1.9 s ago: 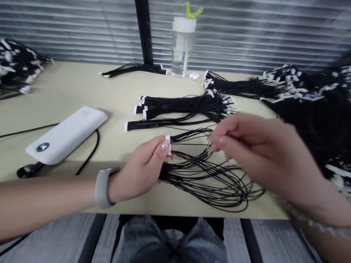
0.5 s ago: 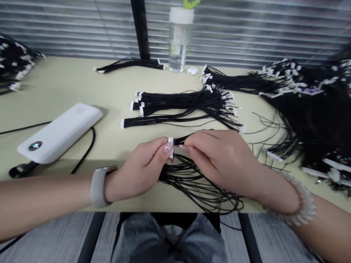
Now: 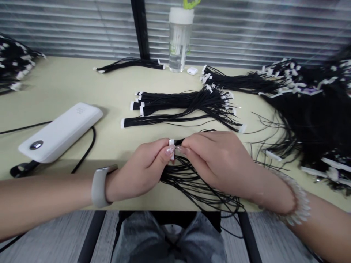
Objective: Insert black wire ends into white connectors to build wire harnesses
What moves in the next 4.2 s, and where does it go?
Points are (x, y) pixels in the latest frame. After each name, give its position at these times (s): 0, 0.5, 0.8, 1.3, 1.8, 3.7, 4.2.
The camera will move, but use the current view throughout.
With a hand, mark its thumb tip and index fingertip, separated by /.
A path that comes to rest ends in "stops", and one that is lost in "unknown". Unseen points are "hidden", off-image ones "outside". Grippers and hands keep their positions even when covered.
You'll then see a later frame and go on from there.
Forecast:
looped black wire harness with white connector: (193, 177) (197, 171) (201, 177) (199, 159) (200, 158) (202, 164) (202, 166)
left hand: (173, 147)/(171, 163) (171, 142)/(168, 159) (175, 144)/(167, 163) (163, 129)/(161, 146) (160, 130)/(160, 145) (161, 133)/(165, 151) (161, 134)/(164, 151)
right hand: (186, 148)/(187, 153) (190, 143)/(191, 119) (203, 116)/(197, 95) (208, 146)/(235, 147) (231, 153)/(239, 163) (183, 171)/(200, 179) (184, 172)/(192, 175)

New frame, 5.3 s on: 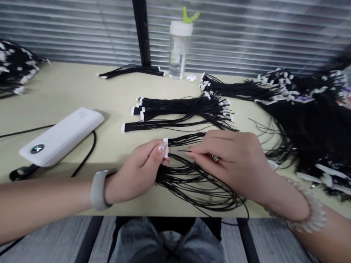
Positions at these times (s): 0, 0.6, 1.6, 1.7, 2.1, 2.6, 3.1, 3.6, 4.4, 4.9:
looped black wire harness with white connector: (193, 174) (192, 176) (193, 155) (194, 155) (199, 163) (197, 164) (200, 169) (194, 180) (192, 183) (194, 185)
left hand: (166, 142)/(164, 161) (169, 147)/(165, 166) (156, 129)/(157, 147) (155, 128)/(157, 147) (162, 135)/(162, 152) (162, 136)/(161, 154) (164, 141)/(165, 157) (168, 145)/(166, 162) (172, 147)/(167, 164) (173, 153)/(168, 171)
right hand: (195, 151)/(196, 158) (191, 153)/(193, 160) (213, 168)/(237, 169) (216, 171)/(243, 172) (186, 170)/(203, 182) (217, 149)/(217, 155) (259, 96)/(275, 58) (185, 150)/(186, 155) (185, 157)/(187, 160) (183, 157)/(186, 161)

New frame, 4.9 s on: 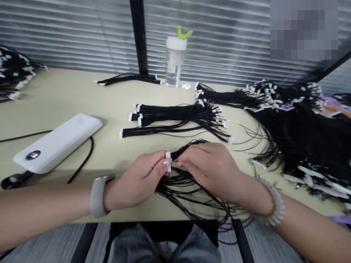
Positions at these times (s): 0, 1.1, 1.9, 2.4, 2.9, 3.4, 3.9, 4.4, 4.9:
looped black wire harness with white connector: (189, 187) hidden hidden (208, 176) (200, 160) (191, 153) (194, 155) (199, 170) (194, 177)
right hand: (178, 161)/(181, 165) outside/(106, 194) (157, 205)/(137, 173) (211, 138)/(213, 139) (231, 148)/(241, 156) (232, 160)/(224, 155) (239, 103)/(235, 97) (203, 145)/(203, 151) (197, 152)/(203, 160)

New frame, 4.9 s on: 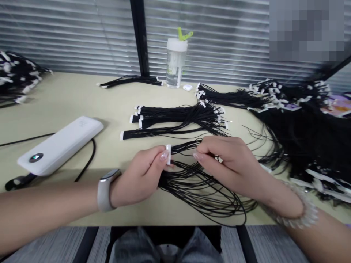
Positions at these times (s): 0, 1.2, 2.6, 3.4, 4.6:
looped black wire harness with white connector: (195, 181) (194, 187) (196, 189) (199, 177) (201, 175)
left hand: (167, 152)/(167, 167) (174, 156)/(171, 170) (177, 153)/(175, 167) (171, 145)/(167, 164) (165, 158)/(162, 168)
right hand: (198, 155)/(204, 164) (185, 161)/(186, 165) (181, 152)/(186, 162) (193, 147)/(196, 128) (183, 185)/(196, 194)

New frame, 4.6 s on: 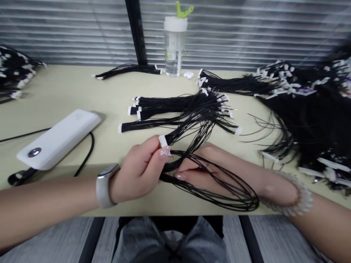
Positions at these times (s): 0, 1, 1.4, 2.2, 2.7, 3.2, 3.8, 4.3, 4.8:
looped black wire harness with white connector: (203, 167) (203, 162) (203, 166) (200, 173) (201, 176) (199, 155) (204, 162) stops
left hand: (163, 150)/(162, 160) (166, 139)/(165, 152) (169, 139)/(168, 154) (175, 140)/(170, 160) (177, 144)/(172, 161) (164, 128)/(165, 147) (167, 134)/(166, 151) (168, 133)/(167, 150) (172, 138)/(168, 153)
right hand: (183, 177)/(198, 186) (250, 97)/(245, 93) (221, 121)/(217, 110) (195, 152)/(196, 155) (192, 146)/(196, 147) (206, 163)/(223, 165) (183, 166)/(190, 175) (222, 126)/(220, 129) (236, 107)/(240, 75)

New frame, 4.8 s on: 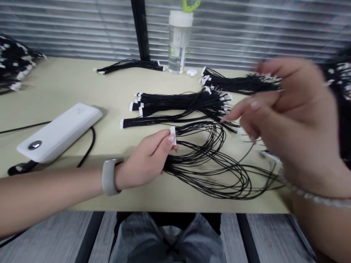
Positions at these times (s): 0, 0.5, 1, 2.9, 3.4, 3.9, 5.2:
looped black wire harness with white connector: (206, 158) (206, 163) (206, 164) (201, 152) (200, 153) (206, 157) (200, 150)
left hand: (175, 135)/(171, 150) (175, 137)/(171, 153) (177, 138)/(173, 154) (165, 125)/(167, 142) (164, 126)/(166, 142) (167, 128)/(169, 144) (167, 126)/(166, 145)
right hand: (242, 105)/(248, 72) (206, 143)/(204, 148) (207, 140)/(210, 149) (202, 171)/(219, 175) (206, 160)/(215, 163) (185, 169)/(203, 178) (271, 84)/(268, 68)

